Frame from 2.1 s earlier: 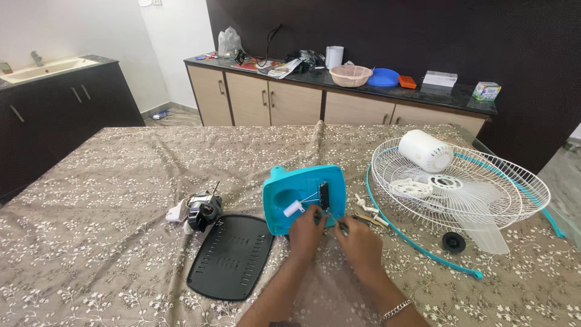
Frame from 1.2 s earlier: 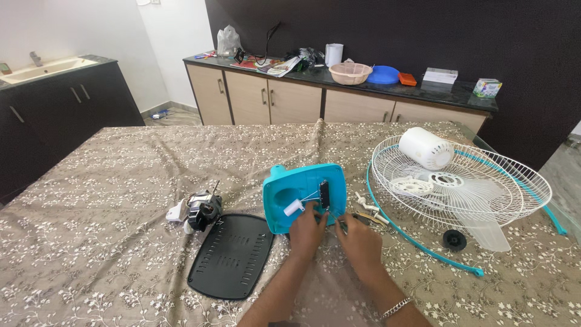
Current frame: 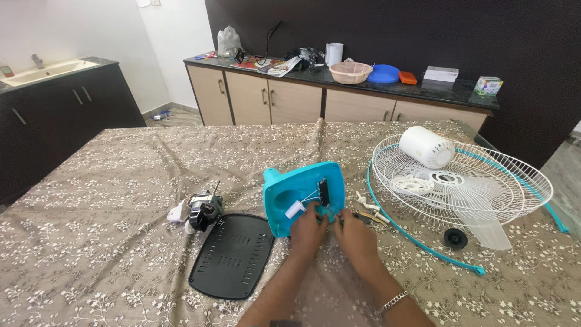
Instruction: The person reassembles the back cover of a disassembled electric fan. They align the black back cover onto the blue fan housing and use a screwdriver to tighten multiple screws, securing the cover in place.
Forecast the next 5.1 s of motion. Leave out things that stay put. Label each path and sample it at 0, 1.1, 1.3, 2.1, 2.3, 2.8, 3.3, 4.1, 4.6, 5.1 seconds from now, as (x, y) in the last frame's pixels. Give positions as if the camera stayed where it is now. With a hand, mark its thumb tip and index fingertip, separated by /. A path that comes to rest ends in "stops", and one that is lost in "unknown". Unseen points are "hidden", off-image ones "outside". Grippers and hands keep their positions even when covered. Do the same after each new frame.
green-handled screwdriver: (339, 217) (332, 211) (331, 211) (331, 211) (330, 211) (330, 211) (330, 208) (331, 208) (328, 225) (328, 228)
left hand: (328, 216)/(318, 204) (329, 223)/(327, 218) (333, 225)/(331, 223) (333, 225)/(330, 224) (333, 226)/(330, 224) (333, 225)/(328, 225) (329, 224)/(327, 224) (334, 226)/(330, 223) (334, 227)/(329, 224) (325, 235)/(332, 227)
right hand: (336, 219)/(342, 216) (333, 212)/(338, 212) (333, 212)/(339, 214) (331, 212)/(339, 215) (332, 210)/(337, 216) (330, 211)/(337, 219) (332, 211)/(337, 211) (333, 207)/(339, 211) (347, 200)/(355, 212) (358, 210)/(353, 203)

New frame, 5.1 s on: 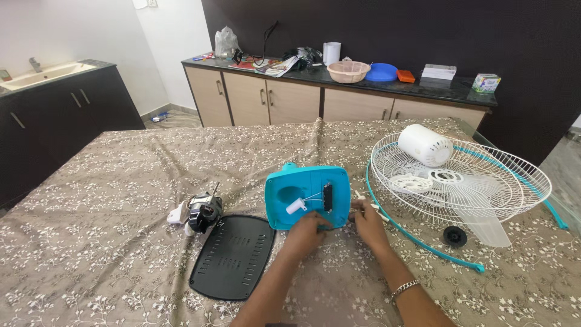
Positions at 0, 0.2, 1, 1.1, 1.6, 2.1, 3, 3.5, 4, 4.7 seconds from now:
green-handled screwdriver: (327, 228) (324, 231) hidden hidden hidden (339, 226) stops
left hand: (324, 235)/(330, 227) (320, 240)/(326, 230) (264, 242)/(260, 234) (263, 241)/(260, 236) (280, 226)/(279, 226) (319, 224)/(317, 219) (320, 226)/(310, 213) stops
right hand: (356, 210)/(351, 203) (351, 220)/(349, 208) (345, 220)/(348, 211) (345, 220)/(349, 211) (351, 210)/(352, 210) (330, 226)/(326, 216) (329, 228)/(325, 217) (329, 229)/(326, 219) (329, 232)/(327, 225) (329, 231)/(330, 223)

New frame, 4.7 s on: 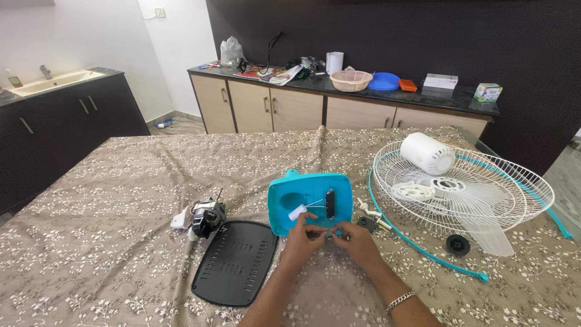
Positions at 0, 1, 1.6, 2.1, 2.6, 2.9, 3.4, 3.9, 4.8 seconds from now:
green-handled screwdriver: (340, 235) (352, 229) (351, 230) (350, 234) (348, 234) hidden hidden hidden (362, 240)
left hand: (325, 235)/(315, 219) (307, 225)/(296, 210) (303, 215)/(301, 193) (312, 215)/(303, 206) (299, 214)/(303, 206) (302, 219)/(302, 209) (301, 216)/(305, 204) (307, 215)/(308, 207) (308, 217)/(309, 210)
right hand: (333, 237)/(334, 229) (341, 231)/(346, 224) (340, 231)/(345, 226) (339, 231)/(342, 225) (336, 231)/(335, 223) (335, 239)/(330, 232) (340, 238)/(336, 234) (341, 237)/(337, 234) (320, 227)/(320, 223)

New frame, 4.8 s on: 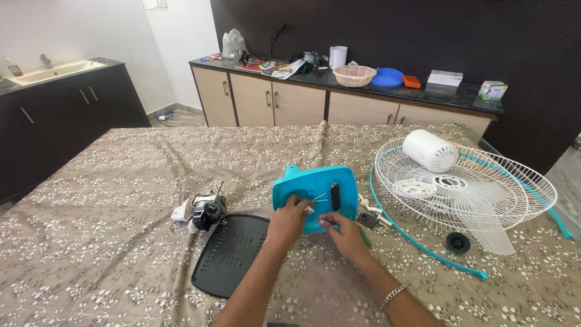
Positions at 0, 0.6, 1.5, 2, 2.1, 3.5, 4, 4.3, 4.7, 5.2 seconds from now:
right hand: (321, 222)/(321, 219) (316, 215)/(314, 214) stops

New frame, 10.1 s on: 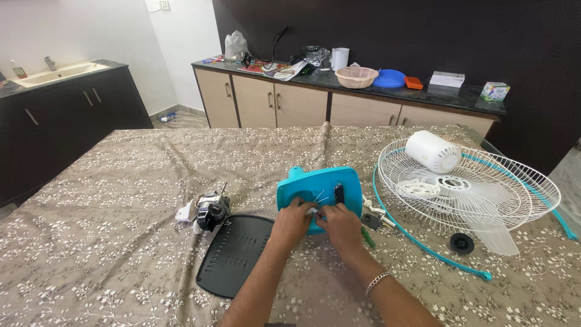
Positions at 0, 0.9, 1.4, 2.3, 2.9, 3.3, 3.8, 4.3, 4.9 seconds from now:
right hand: (316, 221)/(321, 216) (316, 219)/(323, 216) (316, 223)/(320, 214) (317, 224)/(323, 212) (316, 219)/(324, 218) (317, 222)/(322, 215) (317, 215)/(325, 215) (362, 202)/(367, 204) (370, 220)/(374, 216)

